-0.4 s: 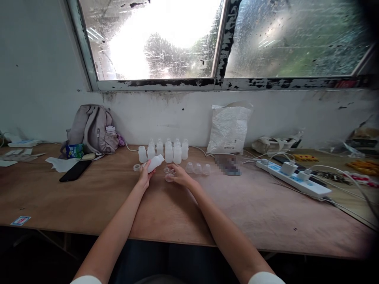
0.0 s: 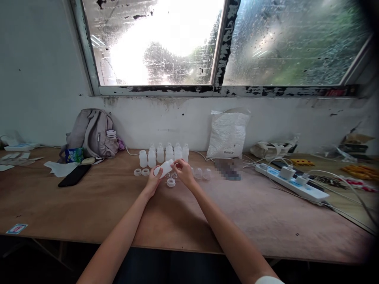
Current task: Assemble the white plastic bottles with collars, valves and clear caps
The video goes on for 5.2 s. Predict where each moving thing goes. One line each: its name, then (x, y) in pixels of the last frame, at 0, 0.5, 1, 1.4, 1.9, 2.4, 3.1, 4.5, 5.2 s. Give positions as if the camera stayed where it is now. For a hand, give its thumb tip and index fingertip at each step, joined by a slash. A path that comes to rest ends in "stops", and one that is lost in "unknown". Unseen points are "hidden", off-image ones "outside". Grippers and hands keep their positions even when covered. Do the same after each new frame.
white plastic bottle: (164, 168) (161, 157) stops
white plastic collar ring: (171, 182) (169, 182) (167, 177) (164, 174) (177, 187) (177, 187) (156, 172) (154, 171) (154, 171)
clear silicone valve: hidden hidden hidden hidden hidden (180, 189) (185, 177) (179, 174) (178, 173)
left hand: (161, 168)/(161, 166) (174, 186)/(170, 177) (170, 182)/(168, 176) (168, 178)/(167, 171) (179, 194)/(179, 185) (180, 195)/(177, 187) (158, 174)/(155, 171) (173, 182)/(172, 177) (172, 180)/(172, 179)
right hand: (172, 164)/(173, 165) (161, 151)/(160, 151) (159, 155)/(159, 154) (162, 162)/(166, 163) (179, 184)/(179, 185) (179, 187)/(179, 185) (185, 181)/(183, 176) (180, 174)/(177, 169) (183, 163)/(180, 157)

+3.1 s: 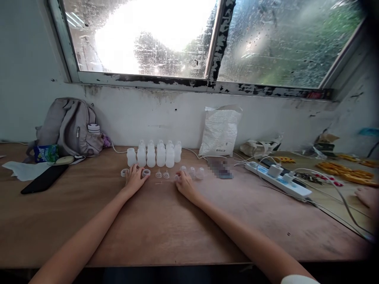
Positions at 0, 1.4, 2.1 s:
clear silicone valve: (177, 177) (171, 173) (169, 173)
left hand: (148, 175)/(145, 171) (164, 183)/(163, 177) (163, 181)/(163, 179)
right hand: (177, 181)/(175, 176) (172, 174)/(169, 168) (175, 162)/(172, 156)

